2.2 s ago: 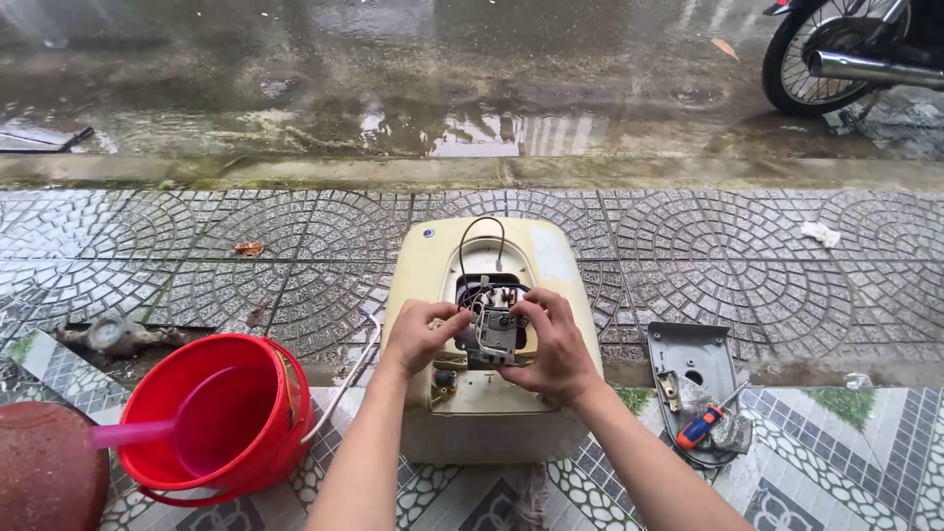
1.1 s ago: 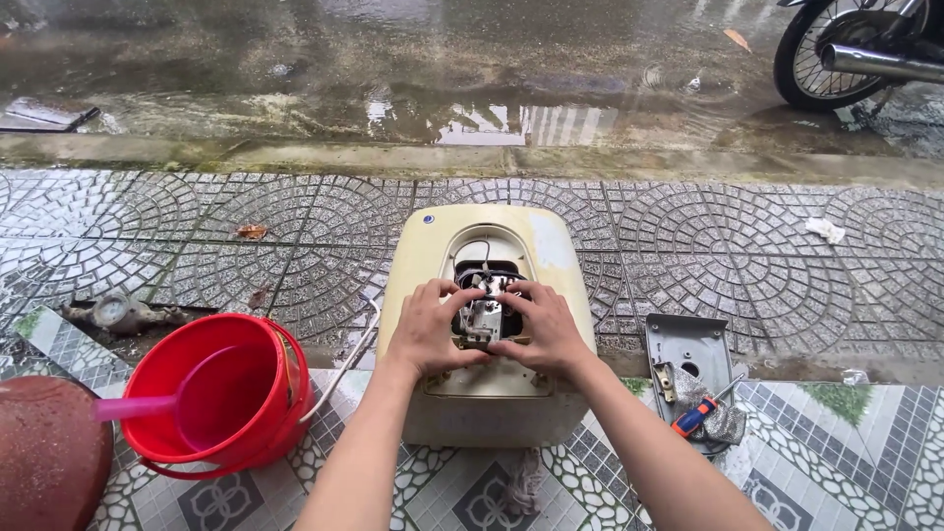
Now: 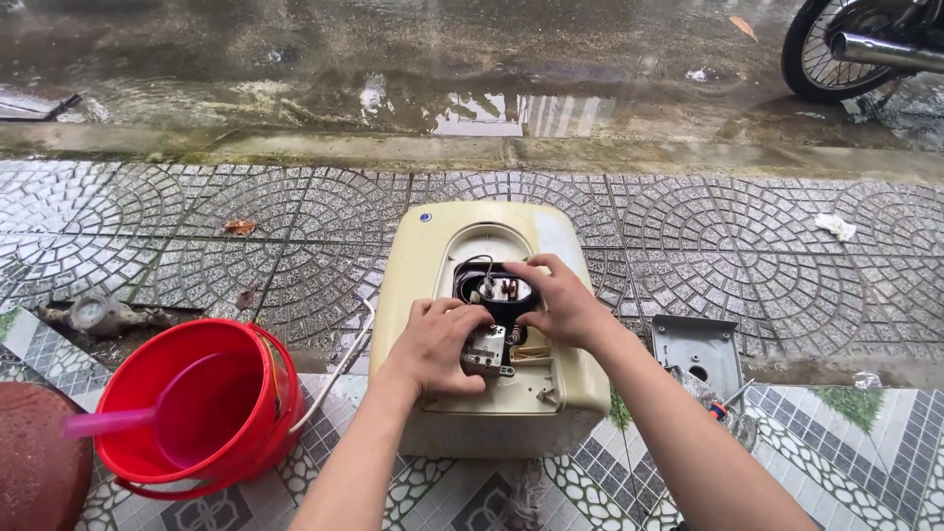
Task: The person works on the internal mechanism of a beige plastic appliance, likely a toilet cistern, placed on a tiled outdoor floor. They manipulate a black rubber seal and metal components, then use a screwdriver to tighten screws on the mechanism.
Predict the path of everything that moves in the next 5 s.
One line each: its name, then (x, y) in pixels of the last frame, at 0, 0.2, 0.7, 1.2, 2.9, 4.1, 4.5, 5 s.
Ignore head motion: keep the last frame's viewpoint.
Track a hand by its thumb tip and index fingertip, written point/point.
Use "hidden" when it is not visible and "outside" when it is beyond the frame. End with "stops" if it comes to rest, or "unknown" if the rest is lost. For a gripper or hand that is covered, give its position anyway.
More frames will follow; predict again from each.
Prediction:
left hand: (474, 382)/(486, 325) (476, 377)/(489, 321) (487, 376)/(495, 317) (491, 367)/(489, 330) (484, 298)/(505, 287) unknown
right hand: (524, 322)/(508, 264) (516, 303)/(505, 286) (519, 306)/(514, 273) (501, 327)/(497, 301) (517, 492)/(493, 462) (491, 319)/(488, 301) (503, 315)/(494, 273) (518, 305)/(512, 285)

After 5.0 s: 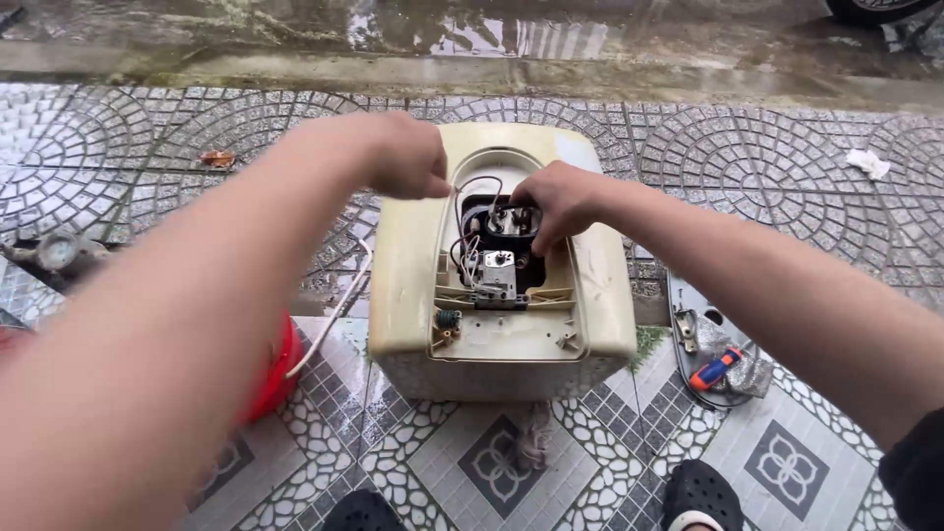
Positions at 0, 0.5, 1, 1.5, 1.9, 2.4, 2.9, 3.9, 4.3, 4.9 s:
left hand: (447, 195)/(444, 186) (489, 234)/(481, 225) (472, 229)/(465, 208) (475, 227)/(479, 196) (492, 220)/(489, 205) (458, 210)/(455, 200) (459, 241)/(467, 248) (486, 228)/(482, 218) (480, 229)/(475, 228) (486, 229)/(473, 224)
right hand: (536, 245)/(528, 222) (543, 236)/(530, 207) (541, 229)/(502, 204) (536, 231)/(499, 191) (520, 208)/(517, 183) (520, 209)/(526, 191) (517, 200)/(518, 179) (527, 200)/(514, 174) (528, 193)/(524, 165) (530, 268)/(527, 249)

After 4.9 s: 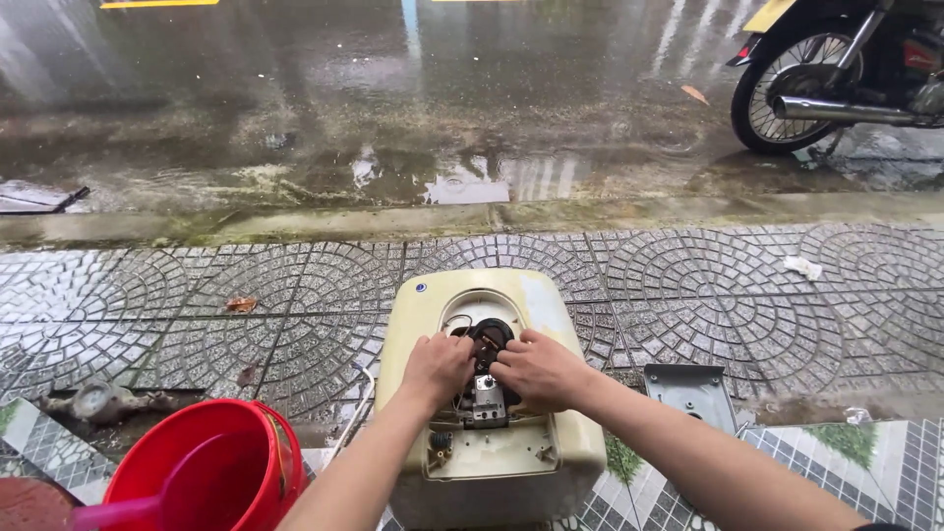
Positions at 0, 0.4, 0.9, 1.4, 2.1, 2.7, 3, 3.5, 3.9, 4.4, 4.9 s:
left hand: (473, 358)/(462, 354) (474, 355)/(462, 356) (467, 367)/(470, 360) (468, 368)/(469, 356) (464, 368)/(465, 358) (477, 367)/(471, 346) (478, 366)/(468, 346) (470, 361)/(476, 359) (474, 346)/(462, 322) (475, 345)/(464, 325) (465, 353)/(470, 336)
right hand: (510, 391)/(506, 375) (487, 347)/(498, 324) (494, 337)/(476, 316) (495, 345)/(494, 317) (498, 344)/(500, 320) (494, 339)/(494, 316) (493, 336)/(480, 319) (491, 330)/(482, 320) (489, 331)/(476, 310) (496, 344)/(487, 323) (491, 355)/(493, 341)

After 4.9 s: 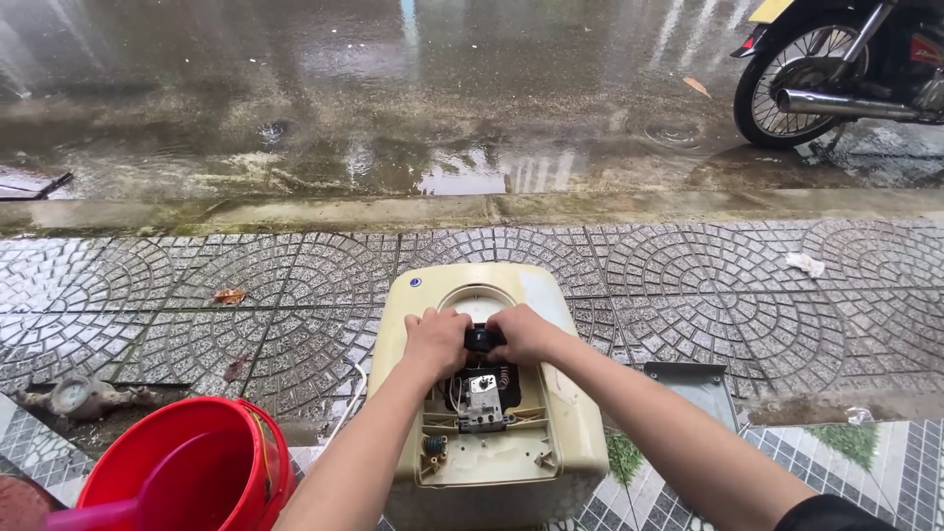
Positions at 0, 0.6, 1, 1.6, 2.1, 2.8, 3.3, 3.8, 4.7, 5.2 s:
left hand: (461, 350)/(466, 332) (463, 351)/(466, 337) (473, 354)/(463, 355) (465, 345)/(464, 338) (475, 353)/(459, 340) (466, 355)/(461, 342) (470, 353)/(464, 344) (473, 351)/(469, 351) (480, 349)/(478, 351) (460, 339)/(469, 339)
right hand: (488, 353)/(490, 338) (485, 348)/(489, 339) (485, 346)/(492, 328) (485, 345)/(494, 330) (483, 353)/(492, 347) (488, 370)/(506, 369) (474, 380)/(481, 372) (485, 357)/(488, 359) (485, 350)/(497, 350) (484, 353)/(497, 350)

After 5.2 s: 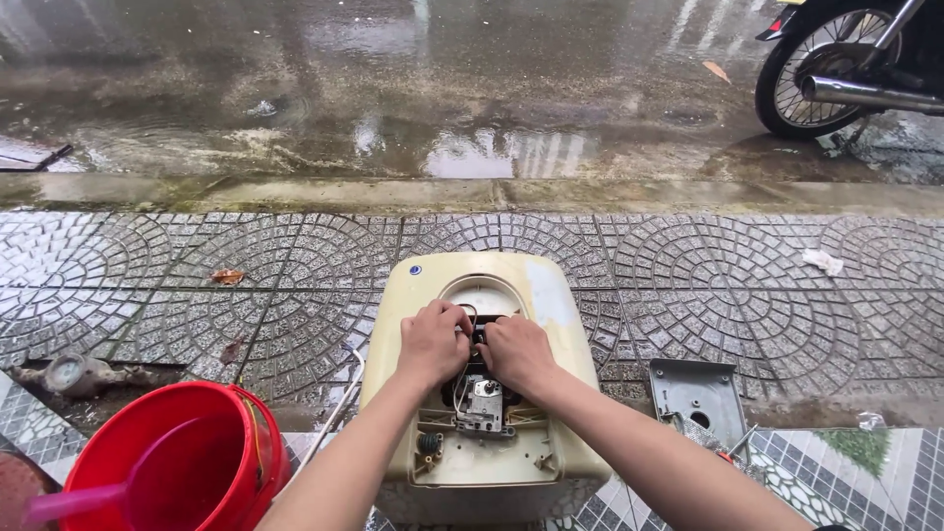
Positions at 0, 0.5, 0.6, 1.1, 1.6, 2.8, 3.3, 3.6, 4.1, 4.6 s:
metal thermostat with wires: (484, 404) (484, 404) (484, 404) (484, 404) (484, 404) (484, 404) (484, 404) (482, 409) (300, 508) hidden
left hand: (460, 334)/(469, 334) (452, 340)/(457, 339) (465, 343)/(457, 336) (460, 340)/(464, 341) (471, 343)/(457, 350) (466, 348)/(461, 352) (468, 363)/(456, 347) (471, 396)/(465, 380) (306, 477)/(310, 468) (380, 423)/(358, 438)
right hand: (485, 349)/(498, 347) (484, 351)/(497, 349) (484, 351)/(497, 349) (484, 349)/(487, 351) (492, 345)/(500, 355) (488, 344)/(506, 351) (483, 344)/(494, 345) (482, 345)/(501, 354) (484, 341)/(491, 363) (484, 346)/(490, 367)

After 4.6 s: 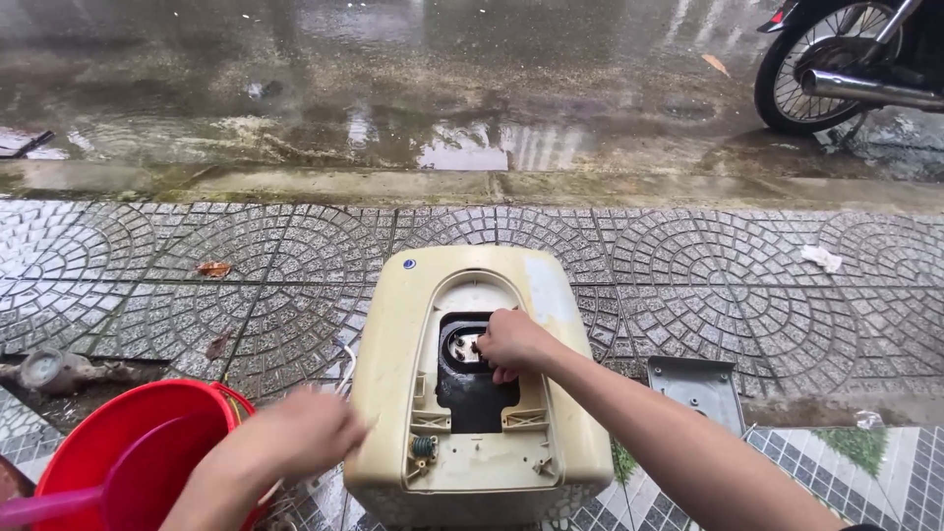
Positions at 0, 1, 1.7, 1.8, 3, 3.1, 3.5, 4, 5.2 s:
left hand: (374, 426)/(350, 440) (456, 330)/(450, 334) (455, 324)/(453, 337) (453, 323)/(452, 336) (458, 325)/(447, 330) (462, 326)/(449, 334) (462, 326)/(457, 344) stops
right hand: (483, 344)/(489, 367) (488, 338)/(498, 363) (484, 339)/(497, 351) (484, 342)/(498, 351) (482, 334)/(496, 358) (494, 319)/(497, 337) (690, 415)/(696, 418) (672, 381)/(692, 366) (673, 440)/(671, 436)

